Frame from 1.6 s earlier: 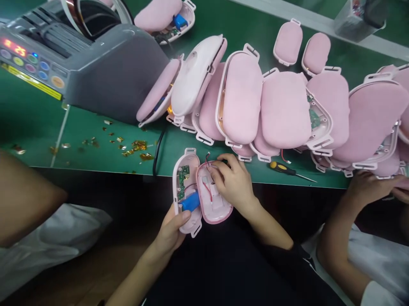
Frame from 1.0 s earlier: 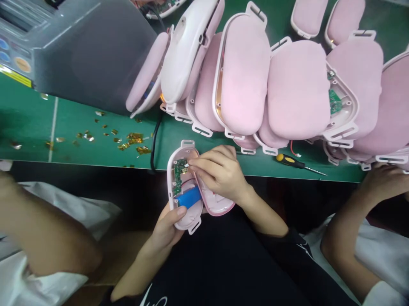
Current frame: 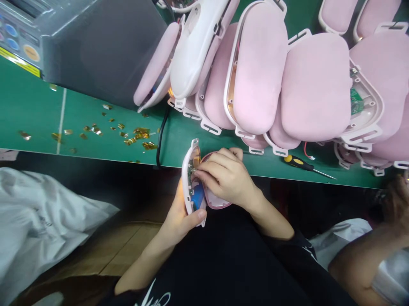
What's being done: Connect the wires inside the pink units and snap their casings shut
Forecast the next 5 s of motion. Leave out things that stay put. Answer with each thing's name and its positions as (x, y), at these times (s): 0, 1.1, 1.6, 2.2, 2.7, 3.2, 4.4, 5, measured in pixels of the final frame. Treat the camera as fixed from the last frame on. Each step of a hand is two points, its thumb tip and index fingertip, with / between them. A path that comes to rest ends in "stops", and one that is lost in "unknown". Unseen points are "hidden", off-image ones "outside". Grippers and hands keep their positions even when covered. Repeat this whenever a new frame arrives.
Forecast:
pink two-part unit with circuit board and blue battery: (199, 183) (202, 181) (201, 183) (197, 184) (198, 185) (197, 187) (211, 186) (207, 184)
left hand: (206, 206)/(197, 169) (193, 205)/(199, 175) (183, 202)/(196, 180) (180, 198)/(198, 181) (184, 200)/(202, 195) (175, 193)/(199, 193) (174, 226)/(208, 188) (207, 222)/(208, 179)
right hand: (193, 169)/(198, 174) (223, 193)/(217, 194) (201, 171)/(196, 168) (199, 167)/(191, 170) (204, 164)/(198, 171) (194, 170)/(196, 161) (237, 188)/(258, 152) (223, 192)/(232, 169)

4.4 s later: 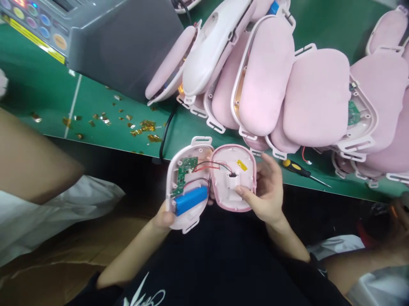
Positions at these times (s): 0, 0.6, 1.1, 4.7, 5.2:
left hand: (172, 216)/(206, 185) (203, 216)/(207, 176) (220, 217)/(209, 173) unknown
right hand: (235, 186)/(257, 153) (221, 188)/(231, 165) (215, 190)/(226, 169) unknown

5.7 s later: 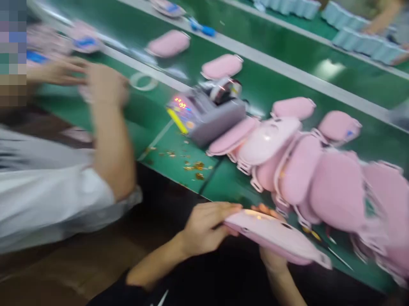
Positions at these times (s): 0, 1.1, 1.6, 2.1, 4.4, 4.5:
pink two-part unit with circuit board and blue battery: (275, 235) (257, 246) (245, 221) (244, 234) (252, 249) (257, 249)
left hand: (242, 234)/(246, 212) (254, 272)/(257, 234) (253, 247)/(248, 202) unknown
right hand: (259, 239)/(274, 216) (249, 247)/(250, 238) unknown

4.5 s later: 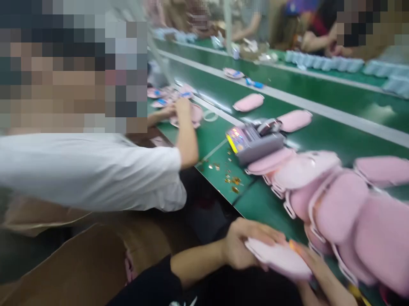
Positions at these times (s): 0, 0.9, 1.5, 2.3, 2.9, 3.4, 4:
pink two-part unit with circuit board and blue battery: (279, 258) (283, 238) (292, 275) (304, 281) (240, 223) (267, 238) (288, 254)
left hand: (259, 280)/(264, 248) (262, 229)/(272, 232) (280, 264)/(292, 258) outside/(317, 278) (223, 228)/(230, 218) (258, 238)/(266, 235) (279, 247)/(289, 246)
right hand: (290, 259)/(290, 239) (289, 257)/(302, 241) (273, 287)/(298, 267) (310, 303)/(318, 287) (265, 248)/(262, 232) (268, 255)/(279, 239) (295, 266)/(292, 253)

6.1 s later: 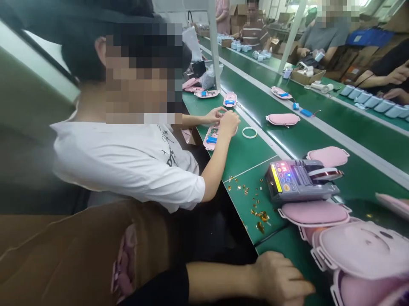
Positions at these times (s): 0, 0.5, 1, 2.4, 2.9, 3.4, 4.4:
left hand: (306, 298)/(309, 291) outside/(299, 298) outside/(264, 294) outside/(263, 285) outside/(273, 288) outside/(276, 286) outside/(274, 286)

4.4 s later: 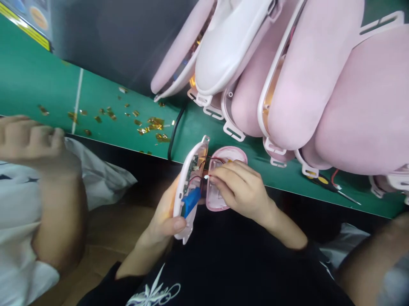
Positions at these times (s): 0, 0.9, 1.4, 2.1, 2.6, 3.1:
pink two-part unit with circuit board and blue battery: (203, 184) (200, 187) (199, 188) (199, 186) (199, 187) (195, 187)
left hand: (179, 221)/(199, 168) (189, 221)/(200, 169) (188, 223)/(198, 166) (179, 222)/(198, 172) unknown
right hand: (212, 178)/(206, 176) (201, 174)/(202, 175) (204, 174)/(202, 178) (205, 174)/(201, 166) (205, 171)/(202, 171) (204, 170)/(198, 168)

